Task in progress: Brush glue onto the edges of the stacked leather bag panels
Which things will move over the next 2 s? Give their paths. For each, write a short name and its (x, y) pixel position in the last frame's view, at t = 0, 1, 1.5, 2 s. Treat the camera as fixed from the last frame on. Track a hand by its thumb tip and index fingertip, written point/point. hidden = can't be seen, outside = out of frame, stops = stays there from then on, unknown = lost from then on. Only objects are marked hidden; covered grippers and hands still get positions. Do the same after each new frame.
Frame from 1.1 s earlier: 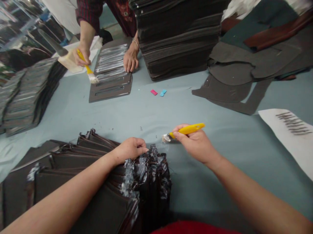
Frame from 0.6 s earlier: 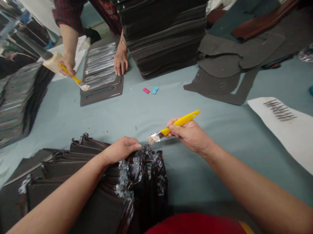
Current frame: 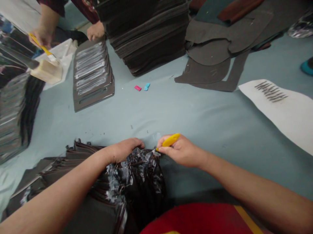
yellow-handled glue brush: (167, 142) (166, 138) (171, 130) (169, 136)
stack of dark leather panels with brown strips: (95, 194) (98, 190) (100, 187) (99, 190)
left hand: (137, 158)/(144, 151) (141, 157)/(144, 160) stops
right hand: (161, 146)/(160, 150) (160, 146)/(159, 148) (165, 133)/(165, 135) (163, 140)/(162, 143)

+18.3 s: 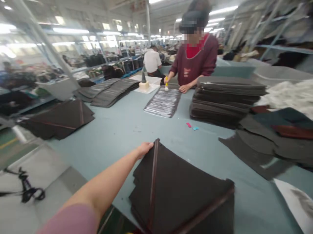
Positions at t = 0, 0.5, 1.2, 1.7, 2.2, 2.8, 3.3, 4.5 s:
yellow-handled glue brush: hidden hidden (171, 136) (166, 137) (170, 132) (168, 131) (167, 135) (161, 135)
stack of dark leather panels with brown strips: (183, 194) (176, 187) (167, 179) (166, 176) (164, 175) stops

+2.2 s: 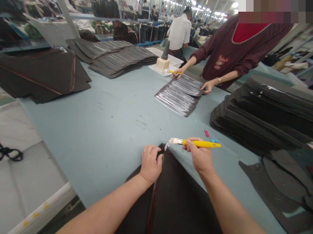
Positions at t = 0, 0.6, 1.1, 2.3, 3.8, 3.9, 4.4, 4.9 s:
yellow-handled glue brush: (195, 143) (196, 144) (193, 149) (183, 145) (185, 136) (181, 141) (190, 138) (180, 133)
stack of dark leather panels with brown strips: (172, 201) (173, 208) (173, 209) (173, 208) (173, 200) (173, 201) (173, 199) (172, 193)
left hand: (160, 155)/(161, 152) (164, 161)/(167, 161) (164, 166)/(168, 166) (160, 162)/(164, 164) (160, 158)/(164, 160) (161, 160)/(165, 162) (159, 157)/(161, 157) (159, 156)/(161, 156)
right hand: (187, 139)/(187, 141) (186, 143)/(187, 146) (186, 147)/(188, 152) (175, 145)/(178, 147) (179, 134)/(182, 136) (178, 137)/(181, 139) (184, 135)/(188, 137) (174, 132)/(176, 134)

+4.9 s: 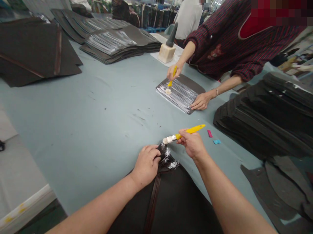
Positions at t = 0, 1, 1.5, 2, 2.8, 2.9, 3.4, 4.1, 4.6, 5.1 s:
yellow-handled glue brush: (184, 133) (187, 130) (188, 137) (181, 136) (184, 135) (184, 140) outside outside outside outside
stack of dark leather panels with brown strips: (171, 205) (171, 214) (171, 213) (170, 207) (170, 215) (171, 222) outside outside outside outside
left hand: (157, 158)/(160, 159) (161, 166)/(168, 162) (158, 164)/(164, 159) (158, 161)/(163, 157) (157, 166)/(166, 163) (157, 165)/(166, 162) (156, 155)/(158, 147) outside outside outside
right hand: (176, 131)/(178, 134) (181, 131)/(183, 133) (181, 137)/(183, 138) (174, 136)/(176, 137) (180, 133)/(183, 134) (180, 136)/(183, 137) outside outside outside outside

